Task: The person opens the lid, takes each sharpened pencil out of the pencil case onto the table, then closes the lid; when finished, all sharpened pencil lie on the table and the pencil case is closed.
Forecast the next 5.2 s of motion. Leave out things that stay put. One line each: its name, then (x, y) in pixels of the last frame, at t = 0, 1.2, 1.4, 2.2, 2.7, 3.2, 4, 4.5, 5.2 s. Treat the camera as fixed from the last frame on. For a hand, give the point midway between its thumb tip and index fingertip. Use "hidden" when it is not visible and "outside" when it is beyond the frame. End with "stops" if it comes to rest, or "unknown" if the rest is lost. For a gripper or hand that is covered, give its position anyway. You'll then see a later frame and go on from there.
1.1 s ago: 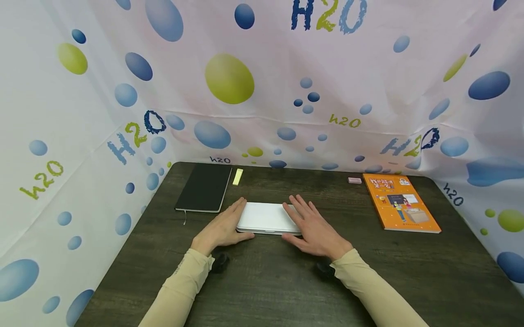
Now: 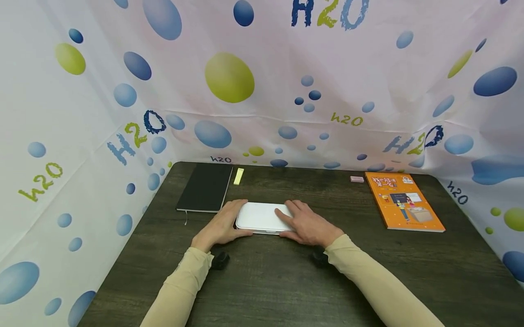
white pencil case: (270, 218) (271, 219) (271, 217) (272, 209) stops
right hand: (277, 222) (287, 207) (292, 198) (299, 184) (300, 183) (299, 185) (300, 193) (301, 195) (296, 215)

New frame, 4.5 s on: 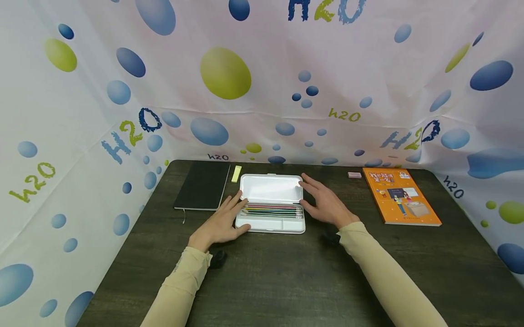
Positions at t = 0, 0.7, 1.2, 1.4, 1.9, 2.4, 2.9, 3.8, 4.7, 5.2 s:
teal pencil: hidden hidden hidden hidden hidden (274, 214) (275, 212) (328, 196) (341, 202) (342, 204)
right hand: (299, 192) (294, 212) (294, 214) (294, 215) (294, 216) (295, 218) (297, 216) (355, 204) (365, 215) (365, 216)

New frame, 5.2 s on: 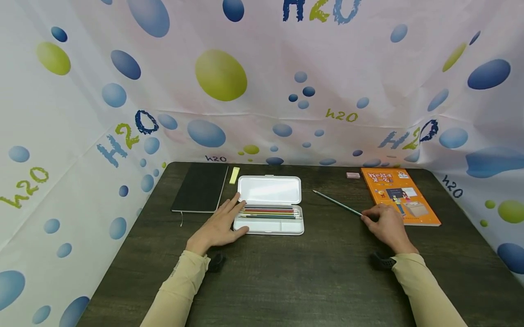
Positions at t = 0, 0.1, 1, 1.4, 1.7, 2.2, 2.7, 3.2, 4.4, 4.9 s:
green pencil: hidden hidden hidden hidden hidden (270, 216) (270, 216) (277, 213) (341, 210) (340, 212)
right hand: (363, 217) (363, 216) (302, 216) (289, 218) (290, 216) (292, 219) (293, 219) (300, 217) (358, 217) (356, 222)

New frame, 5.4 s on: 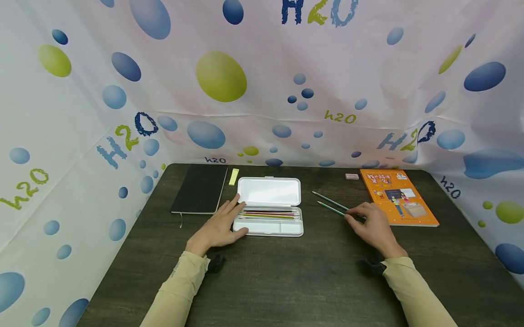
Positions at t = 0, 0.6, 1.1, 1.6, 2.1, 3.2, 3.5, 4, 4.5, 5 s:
dark striped pencil: hidden hidden hidden hidden (269, 217) (287, 215) (307, 211) (335, 210) (332, 214) (332, 216)
right hand: (346, 217) (296, 218) (291, 220) (289, 221) (290, 223) (305, 217) (325, 216) (359, 218) (356, 226) (354, 228)

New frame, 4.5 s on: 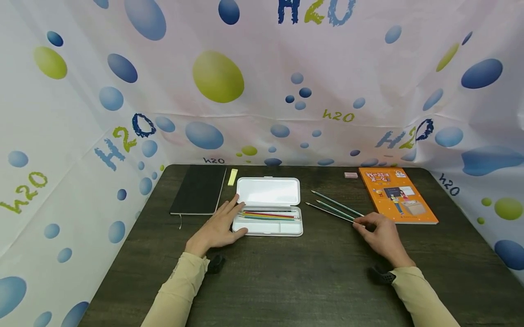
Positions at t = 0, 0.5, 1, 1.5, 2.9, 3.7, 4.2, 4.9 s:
right hand: (355, 225) (353, 227) (348, 222) (333, 215) (287, 214) (288, 220) stops

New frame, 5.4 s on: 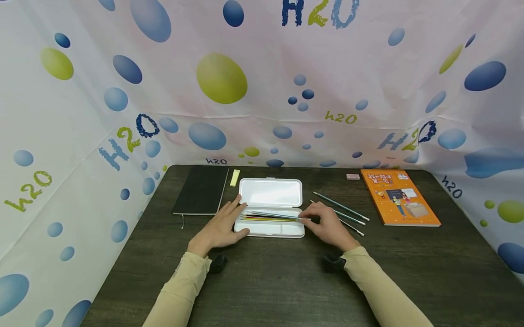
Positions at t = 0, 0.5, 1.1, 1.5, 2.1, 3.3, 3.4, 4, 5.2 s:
light green pencil: (275, 215) (302, 211) (338, 215) (334, 220) stops
right hand: (299, 220) (326, 220) (360, 229) (357, 234) (355, 236) (331, 222) (326, 221) (296, 218) (292, 222)

